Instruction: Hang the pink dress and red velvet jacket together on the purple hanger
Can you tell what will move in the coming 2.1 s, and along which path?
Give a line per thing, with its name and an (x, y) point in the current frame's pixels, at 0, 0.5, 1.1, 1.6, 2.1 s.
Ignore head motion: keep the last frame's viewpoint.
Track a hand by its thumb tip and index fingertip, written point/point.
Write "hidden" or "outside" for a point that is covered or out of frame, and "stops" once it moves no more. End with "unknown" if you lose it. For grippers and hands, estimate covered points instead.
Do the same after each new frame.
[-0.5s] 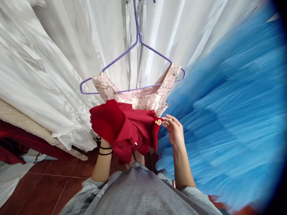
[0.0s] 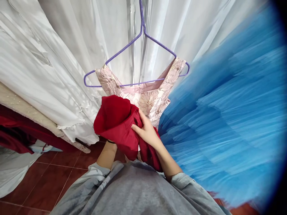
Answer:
red velvet jacket: (123, 127) (136, 122) (147, 130) (143, 127) (95, 149)
right hand: (130, 125)/(133, 107) (165, 106)/(165, 104) (167, 108)/(169, 106) (170, 116)/(170, 108) unknown

